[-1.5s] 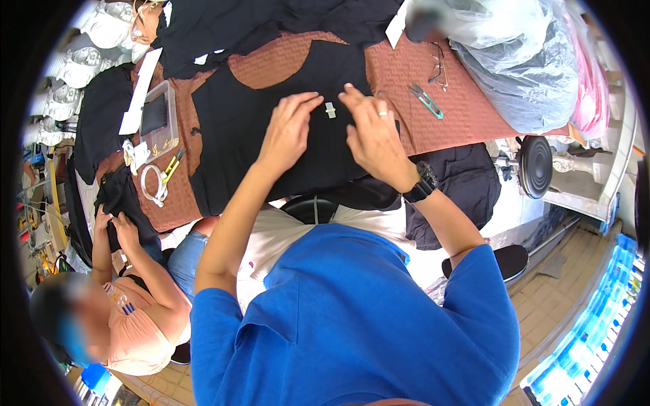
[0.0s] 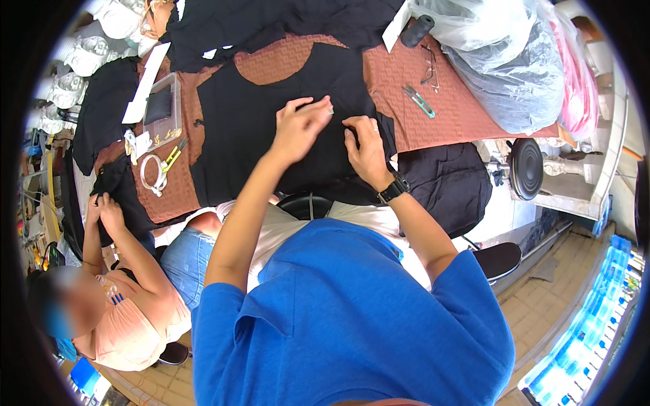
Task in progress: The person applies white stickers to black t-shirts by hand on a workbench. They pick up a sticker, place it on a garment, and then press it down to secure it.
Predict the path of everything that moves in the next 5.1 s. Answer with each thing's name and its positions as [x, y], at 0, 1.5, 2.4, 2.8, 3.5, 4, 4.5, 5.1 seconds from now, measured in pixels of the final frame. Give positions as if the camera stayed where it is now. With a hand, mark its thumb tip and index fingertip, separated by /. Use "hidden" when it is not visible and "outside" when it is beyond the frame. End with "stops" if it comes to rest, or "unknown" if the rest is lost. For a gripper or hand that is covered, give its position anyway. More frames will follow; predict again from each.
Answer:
black t-shirt with small white sticker: [288, 137] [273, 137] [282, 150] stops
left hand: [322, 115]/[325, 99] [192, 125]/[185, 103] [292, 103]/[283, 100] [287, 126]/[286, 122] [296, 128]/[302, 116] [292, 116]/[284, 90] [322, 124]/[322, 104] [341, 155]/[343, 132]
right hand: [352, 131]/[351, 121] [355, 108]/[343, 81] [398, 58]/[405, 53] [397, 63]/[404, 63] [399, 66]/[406, 63] [411, 71]/[411, 70] [391, 91]/[394, 88] [338, 145]/[339, 146]

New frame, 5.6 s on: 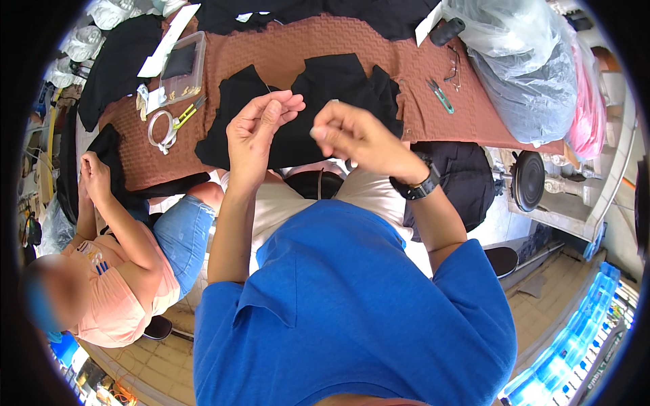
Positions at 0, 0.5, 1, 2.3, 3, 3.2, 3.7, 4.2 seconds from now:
black t-shirt with small white sticker: [300, 120] [300, 120] [300, 120] [303, 116] [297, 112] [301, 109] [310, 95] [306, 97]
sewing needle with black thread: [269, 89] [309, 100] [448, 52] [354, 85] [349, 65] [332, 62] hidden hidden
left hand: [280, 103]/[294, 100] [305, 126]/[315, 126] [274, 177]/[281, 164] [310, 74]/[302, 70] [281, 90]/[289, 86] [293, 73]/[296, 68] [292, 58]/[315, 37] [306, 66]/[293, 23]
right hand: [317, 131]/[318, 138] [321, 103]/[297, 118] [454, 58]/[436, 57] [357, 87]/[360, 84] [350, 65]/[351, 67] [334, 64]/[337, 65] [340, 54]/[332, 46] [322, 73]/[308, 63]

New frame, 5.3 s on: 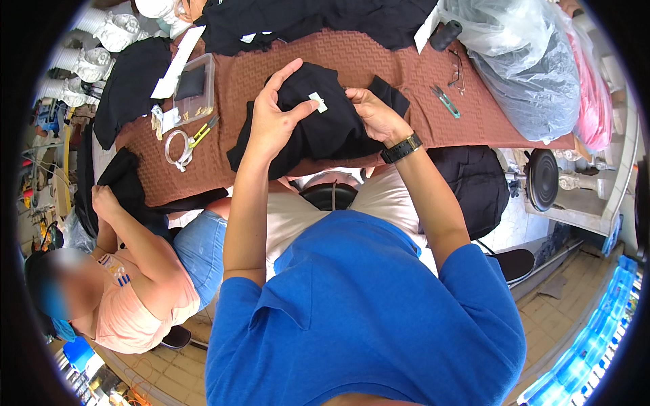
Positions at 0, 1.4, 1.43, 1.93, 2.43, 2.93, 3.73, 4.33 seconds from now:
sewing needle with black thread: hidden [351, 66] [359, 63] [634, 171] [367, 92] [323, 97] stops
left hand: [316, 105]/[303, 63] [314, 103]/[294, 68] [313, 103]/[293, 68] [308, 104]/[290, 68] [318, 103]/[299, 64] stops
right hand: [339, 110]/[329, 98] [356, 56]/[353, 53] [376, 48]/[370, 44] [625, 181]/[634, 168] [390, 93]/[381, 83] [337, 102]/[328, 95] stops

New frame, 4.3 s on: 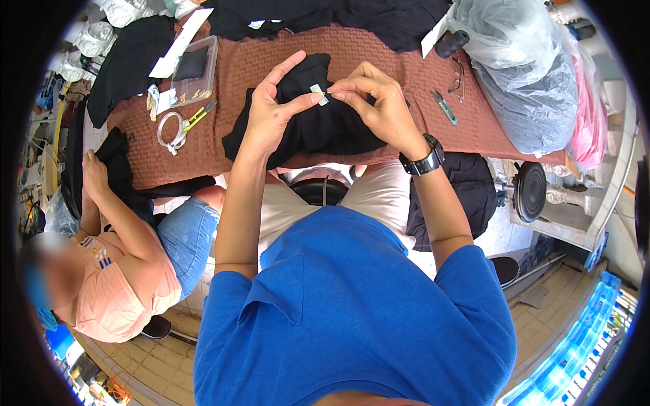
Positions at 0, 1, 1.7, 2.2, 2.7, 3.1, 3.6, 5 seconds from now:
sewing needle with black thread: [325, 92] [321, 89] [635, 212] [326, 90] [323, 89] stops
left hand: [321, 100]/[307, 56] [325, 93]/[305, 54] [310, 97]/[293, 61] [318, 97]/[301, 55] stops

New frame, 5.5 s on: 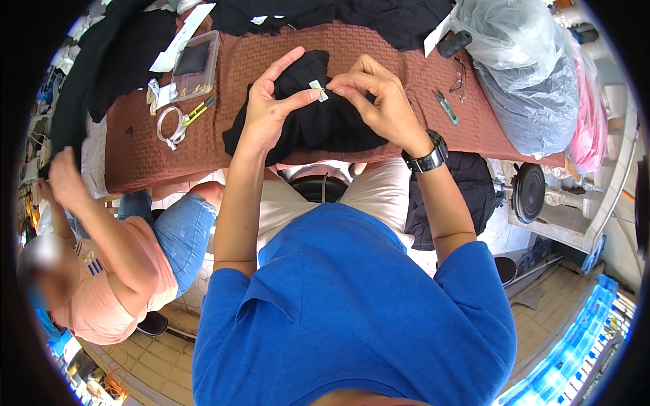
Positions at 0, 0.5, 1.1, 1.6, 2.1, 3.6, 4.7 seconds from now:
sewing needle with black thread: [325, 88] [326, 89] [325, 87] [325, 88] [324, 89] [327, 88] [331, 65]
right hand: [340, 92]/[332, 85] [342, 92]/[333, 85] [342, 92]/[333, 85] [343, 92]/[333, 85] [342, 92]/[333, 84] [341, 91]/[334, 85] [350, 65]/[350, 60]

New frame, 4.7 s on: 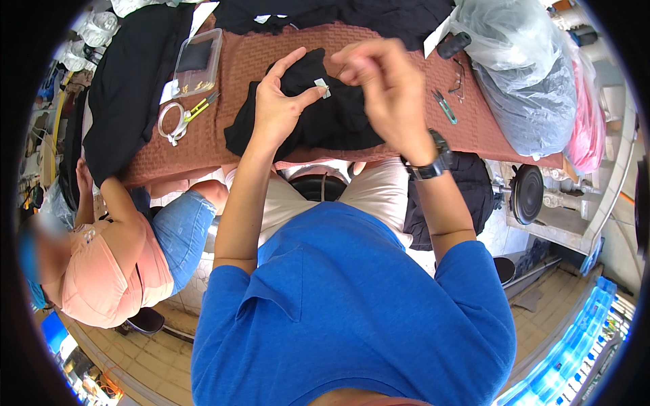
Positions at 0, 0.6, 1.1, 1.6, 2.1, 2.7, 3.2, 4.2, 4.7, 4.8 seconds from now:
sewing needle with black thread: [333, 61] [332, 76] [330, 86] [329, 86] [334, 90] hidden hidden [320, 99] hidden hidden
left hand: [325, 92]/[308, 55] [321, 94]/[306, 57] [322, 93]/[307, 52] [322, 91]/[306, 49] [325, 92]/[316, 47] [329, 104]/[340, 70] [271, 66]/[329, 94] [313, 106]/[313, 102] [315, 113]/[312, 107] [315, 115]/[311, 109]
right hand: [352, 62]/[352, 56] [600, 132]/[606, 116] [342, 97]/[338, 86] [344, 98]/[337, 85] [344, 97]/[342, 90] [341, 41]/[318, 71] [313, 69]/[301, 61] [327, 96]/[330, 95] [615, 110]/[599, 91] [631, 141]/[627, 127]

